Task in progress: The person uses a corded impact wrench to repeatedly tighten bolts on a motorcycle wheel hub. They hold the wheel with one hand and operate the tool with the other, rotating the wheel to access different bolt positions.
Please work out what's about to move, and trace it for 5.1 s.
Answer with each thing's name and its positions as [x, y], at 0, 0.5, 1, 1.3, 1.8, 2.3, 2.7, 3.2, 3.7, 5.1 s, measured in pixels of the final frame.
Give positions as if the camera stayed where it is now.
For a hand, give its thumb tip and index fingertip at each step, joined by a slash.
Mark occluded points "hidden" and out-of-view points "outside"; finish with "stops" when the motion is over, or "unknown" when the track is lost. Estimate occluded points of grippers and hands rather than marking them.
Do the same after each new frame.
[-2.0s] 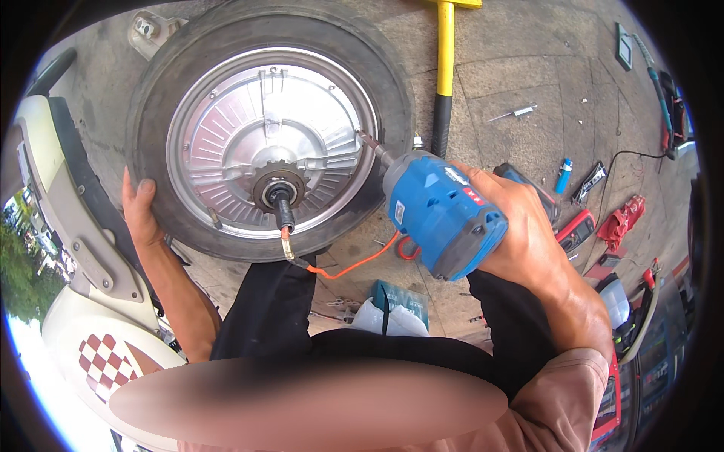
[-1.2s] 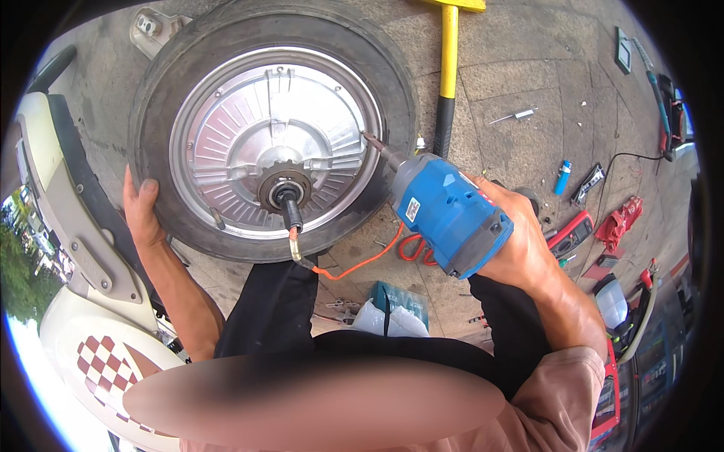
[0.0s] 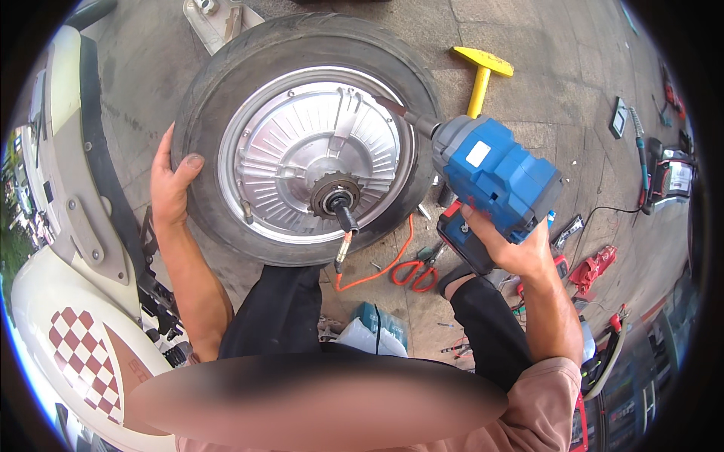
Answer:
blue impact wrench: [491, 174] [483, 148] [469, 136] [483, 135] [549, 265] [408, 302] [427, 291] [437, 283] [406, 292] [441, 272]
scooter wheel with silver hub motor: [311, 147] [310, 148] [308, 150] [307, 150] [303, 156] [292, 160] [300, 154] [302, 152] stops
left hand: [198, 158]/[181, 124] [206, 157]/[190, 118] [211, 157]/[193, 114] [213, 158]/[194, 114] [214, 149]/[198, 109] [213, 99]/[215, 80] [213, 77]/[217, 56] [217, 79]/[218, 58] [219, 80]/[217, 58] [223, 74]/[219, 67]
right hand: [466, 210]/[472, 184] [461, 189]/[470, 161] [488, 165]/[471, 119] [487, 175]/[480, 138] [508, 261]/[523, 199] [386, 327]/[385, 315] [397, 313]/[399, 296] [410, 307]/[406, 285] [397, 311]/[397, 271] [428, 293]/[417, 287]

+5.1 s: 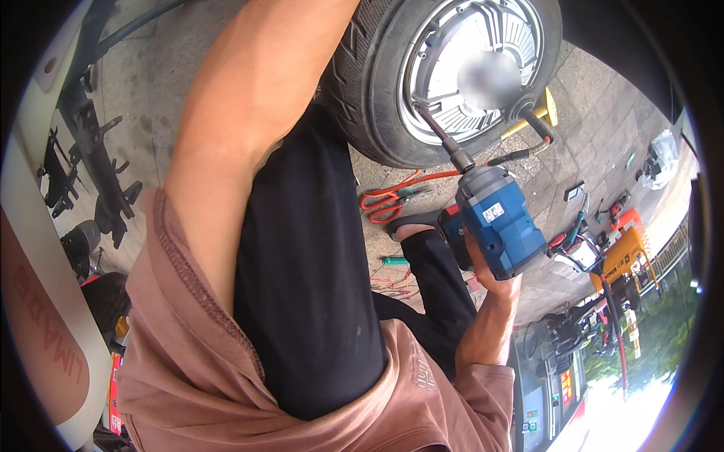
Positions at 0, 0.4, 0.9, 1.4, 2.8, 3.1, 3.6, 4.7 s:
blue impact wrench: [498, 220] [501, 245] [545, 219] [550, 215] [555, 181] [555, 181] [554, 181] [586, 209]
left hand: outside outside outside [462, 6]/outside [440, 12]/outside [441, 11]/outside [448, 9]/outside [433, 10]/outside
right hand: [470, 231]/[470, 223] [486, 246]/[491, 215] [488, 227]/[505, 197] [494, 220]/[510, 189] [525, 195]/[546, 150] [524, 196]/[549, 154] [528, 195]/[551, 152] [552, 211]/[564, 187]

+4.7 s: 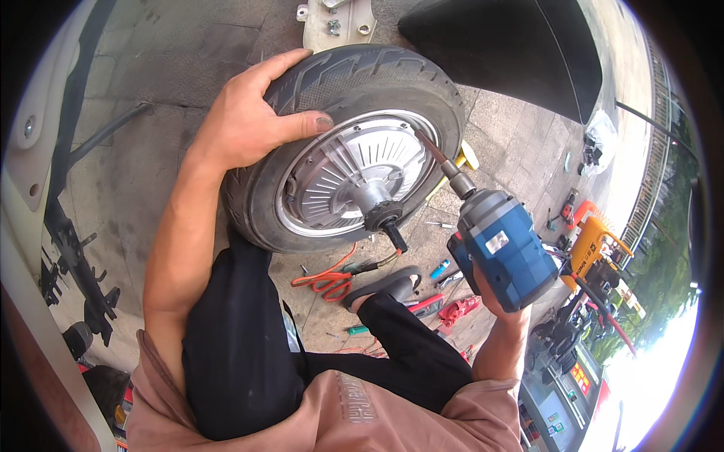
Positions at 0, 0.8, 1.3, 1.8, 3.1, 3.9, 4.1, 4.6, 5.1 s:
blue impact wrench: [503, 247] [487, 223] [501, 208] [474, 228] [489, 219] [500, 239] [485, 239] [457, 244] [456, 252]
scooter wheel with silver hub motor: [348, 160] [355, 158] [355, 158] [356, 159] [353, 159] [364, 161] [359, 160] [336, 155] [345, 152]
left hand: [322, 125]/[306, 55] [323, 125]/[304, 55] [319, 125]/[302, 56] [324, 127]/[305, 55] [324, 130]/[304, 55] [307, 117]/[290, 51] [292, 118]/[270, 49] [259, 115]/[235, 53] [283, 91]/[255, 39]
right hand: [470, 261]/[478, 237] [459, 242]/[466, 229] [472, 231]/[479, 216] [479, 231]/[487, 192] [472, 238]/[481, 213] [474, 253]/[481, 243] [460, 253]/[467, 242] [440, 261]/[447, 248] [437, 269]/[445, 253]

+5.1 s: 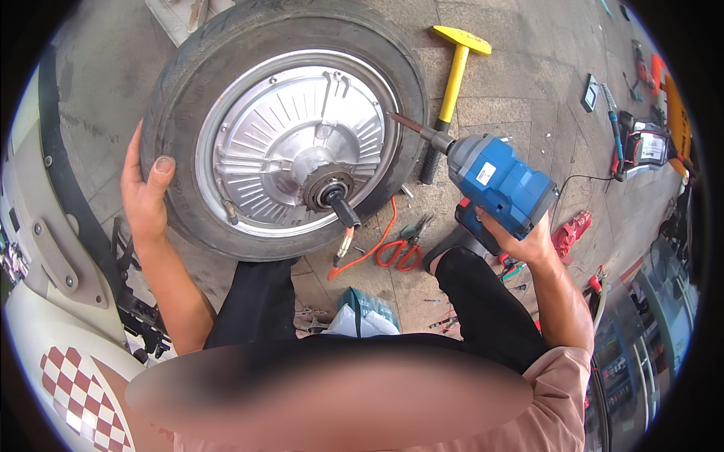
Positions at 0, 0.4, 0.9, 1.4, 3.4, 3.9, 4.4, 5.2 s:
blue impact wrench: [499, 183] [487, 207] [463, 223] [461, 220] [472, 206] [472, 209] [470, 215] [466, 241]
scooter wheel with silver hub motor: [292, 136] [288, 139] [285, 138] [284, 137] hidden hidden hidden [285, 169]
left hand: [165, 156]/[147, 124] [152, 134]/[145, 113] [142, 111]/[138, 103] [141, 108]/[136, 101] unknown
right hand: [481, 215]/[482, 191] [475, 237]/[475, 214] [458, 260]/[462, 229] [456, 254]/[459, 221] [475, 240]/[473, 219] [478, 238]/[477, 219] [472, 241]/[471, 211] [454, 267]/[446, 260]

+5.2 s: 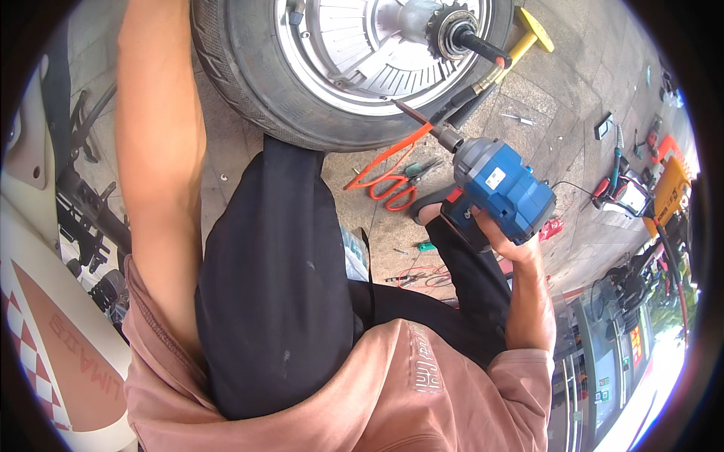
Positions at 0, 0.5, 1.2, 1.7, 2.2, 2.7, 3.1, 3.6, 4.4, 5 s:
blue impact wrench: [501, 188] [501, 183] [490, 188] [486, 195] [527, 234] [501, 192] [500, 183] [485, 188] [472, 201] [513, 213]
scooter wheel with silver hub motor: [364, 40] [363, 39] [364, 42] [363, 41] [371, 30] [378, 21] [377, 20] [370, 21] [373, 21] [366, 15]
right hand: [480, 209]/[477, 200] [477, 206]/[475, 192] [479, 204]/[481, 155] [484, 207]/[485, 152] [494, 242]/[490, 223] [462, 213]/[457, 209] [460, 209]/[457, 203] [453, 213]/[451, 193] [444, 216]/[454, 176] [471, 220]/[470, 195]

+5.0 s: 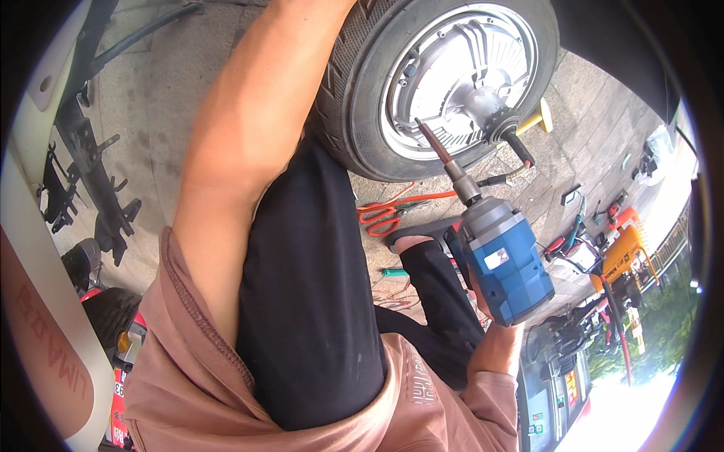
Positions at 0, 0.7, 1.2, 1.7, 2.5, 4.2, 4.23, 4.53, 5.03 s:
blue impact wrench: [503, 258] [501, 223] [470, 233] [475, 235] [471, 236] [566, 179] [564, 179] [541, 191] [548, 179]
right hand: [469, 258]/[475, 239] [464, 236]/[460, 232] [448, 241]/[461, 206] [441, 246]/[442, 226] [448, 247]/[460, 213] [542, 191]/[547, 174] [538, 192]/[544, 176] [519, 204]/[527, 187] [524, 191]/[533, 176]

